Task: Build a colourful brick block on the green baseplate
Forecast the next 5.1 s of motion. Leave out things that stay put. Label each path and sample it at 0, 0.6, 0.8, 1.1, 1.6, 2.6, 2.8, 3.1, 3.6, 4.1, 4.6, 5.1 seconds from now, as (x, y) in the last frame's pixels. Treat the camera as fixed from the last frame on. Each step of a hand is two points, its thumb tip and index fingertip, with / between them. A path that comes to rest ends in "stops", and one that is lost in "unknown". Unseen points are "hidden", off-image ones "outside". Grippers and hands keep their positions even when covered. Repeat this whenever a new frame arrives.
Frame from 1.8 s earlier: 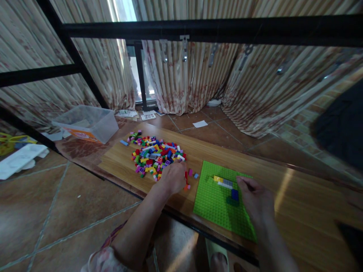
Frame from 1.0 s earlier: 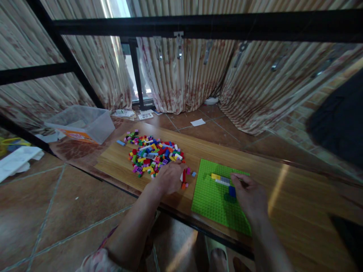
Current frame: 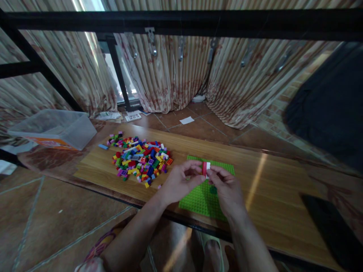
long red brick: (204, 168) (200, 174) (189, 166) (169, 163) (168, 167) (166, 174) stops
white brick: (208, 168) (207, 173) (222, 169) (206, 176) stops
left hand: (205, 177)/(205, 167) (202, 172)/(200, 180) (190, 165)/(189, 173) (167, 169)/(166, 174) (185, 174)/(187, 178) (205, 192)/(202, 179) (204, 193)/(202, 180) (204, 192)/(201, 181) (203, 193)/(201, 175) (200, 192)/(203, 176) (192, 180)/(193, 166) (195, 181)/(198, 161)
right hand: (207, 170)/(205, 168) (209, 170)/(206, 171) (221, 168)/(219, 169) (211, 178)/(207, 178) (210, 177)/(206, 176) (214, 175)/(216, 173) (213, 176)/(216, 173) (213, 176)/(215, 173) (213, 175)/(214, 173) (213, 175)/(213, 173) (219, 172)/(216, 172) (218, 173)/(216, 173)

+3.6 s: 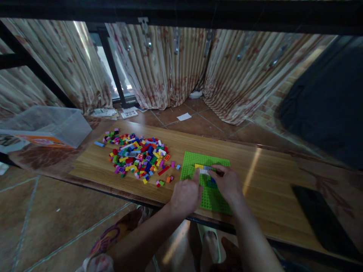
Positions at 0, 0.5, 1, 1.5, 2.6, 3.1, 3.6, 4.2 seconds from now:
left hand: (200, 187)/(198, 170) (197, 186)/(200, 171) (189, 175)/(190, 162) (192, 176)/(195, 157) (193, 176)/(194, 152) (192, 175)/(193, 154) (193, 174)/(194, 156) (197, 167)/(193, 154)
right hand: (210, 170)/(210, 168) (209, 170)/(210, 168) (215, 167)/(212, 167) (215, 168)/(212, 168) (215, 169)/(212, 168) (223, 167)/(219, 166) (220, 168)/(217, 167) (220, 169)/(216, 167)

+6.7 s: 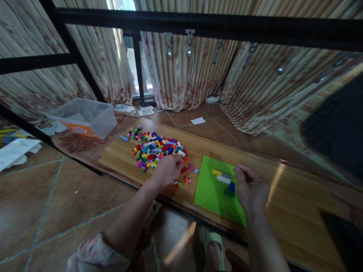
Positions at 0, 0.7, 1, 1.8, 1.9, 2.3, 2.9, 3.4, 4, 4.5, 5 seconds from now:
long red brick: (184, 170) (184, 169) (189, 164) (214, 182) (216, 184) (215, 185) (197, 170) (185, 172) stops
grey brick: hidden hidden hidden hidden hidden hidden hidden hidden hidden (180, 154) (220, 186)
left hand: (181, 165)/(183, 167) (179, 173)/(182, 173) (188, 168)/(193, 168) (212, 185)/(214, 184) (214, 186)/(216, 186) (209, 184)/(212, 186) (193, 171)/(194, 173) (166, 159)/(171, 155) (153, 154)/(156, 152) (180, 155)/(183, 157) (218, 185)/(224, 185)
right hand: (238, 169)/(234, 166) (241, 170)/(238, 168) (244, 171)/(241, 169) (250, 176)/(244, 173) (250, 177)/(244, 173) (249, 177)/(242, 174) (236, 175)/(231, 173) (221, 173)/(219, 172) (219, 174)/(218, 172) (224, 172)/(221, 170) (251, 174)/(250, 172)

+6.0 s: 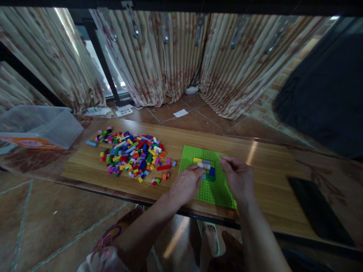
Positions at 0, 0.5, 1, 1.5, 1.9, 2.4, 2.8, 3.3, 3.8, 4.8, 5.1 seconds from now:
left hand: (201, 178)/(208, 178) (199, 179)/(206, 164) (199, 178)/(207, 163) (199, 178)/(205, 163) (192, 172)/(199, 164) (197, 175)/(199, 177) (196, 175)/(198, 180) (184, 165)/(191, 159) (188, 164)/(189, 156) (192, 160)/(189, 151) unknown
right hand: (221, 160)/(219, 158) (210, 169)/(214, 173) (205, 174)/(213, 177) (205, 174)/(208, 178) (212, 169)/(212, 176) (207, 174)/(204, 177) (204, 177)/(202, 180) (234, 160)/(232, 163) (214, 178)/(215, 157) stops

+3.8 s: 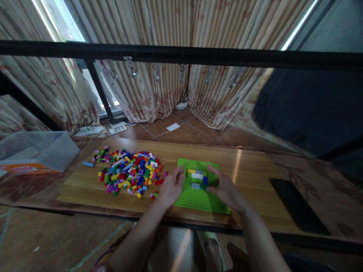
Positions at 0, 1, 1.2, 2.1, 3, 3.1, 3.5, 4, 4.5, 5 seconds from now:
long red brick: (159, 181) (159, 181) (159, 181) (159, 181) (159, 181) (159, 181) (163, 181) (163, 178) (163, 175) (164, 173)
right hand: (209, 187)/(207, 167) (206, 188)/(208, 168) (207, 187)/(208, 168) (210, 188)/(212, 168) (224, 169)/(224, 163) (225, 169)/(225, 163) (224, 171)/(223, 167) (222, 171)/(220, 167) (220, 171)/(220, 167) (219, 172)/(218, 168)

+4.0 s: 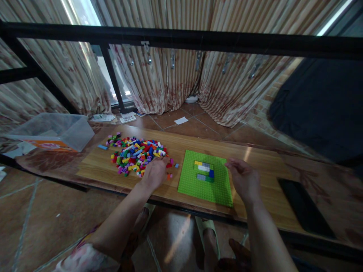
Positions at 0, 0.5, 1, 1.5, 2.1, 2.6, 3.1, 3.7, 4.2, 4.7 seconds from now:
long red brick: (169, 165) (169, 162) (171, 160) (180, 163) (186, 166) (190, 169) (194, 175) (194, 173) (171, 166) (169, 168)
left hand: (164, 169)/(170, 163) (166, 169)/(171, 163) (167, 164)/(172, 160) (177, 166)/(182, 164) (184, 168)/(184, 170) (188, 170)/(185, 174) (190, 174)/(188, 179) (187, 171)/(187, 176) (166, 163)/(166, 167) (150, 162)/(149, 160)
right hand: (228, 164)/(227, 160) (227, 164)/(226, 161) (225, 165)/(225, 162) (224, 165)/(222, 162) (223, 166)/(221, 163) (222, 166)/(219, 164) (222, 168)/(219, 165) (219, 168)/(215, 166) (206, 168)/(205, 166) (201, 168)/(201, 167)

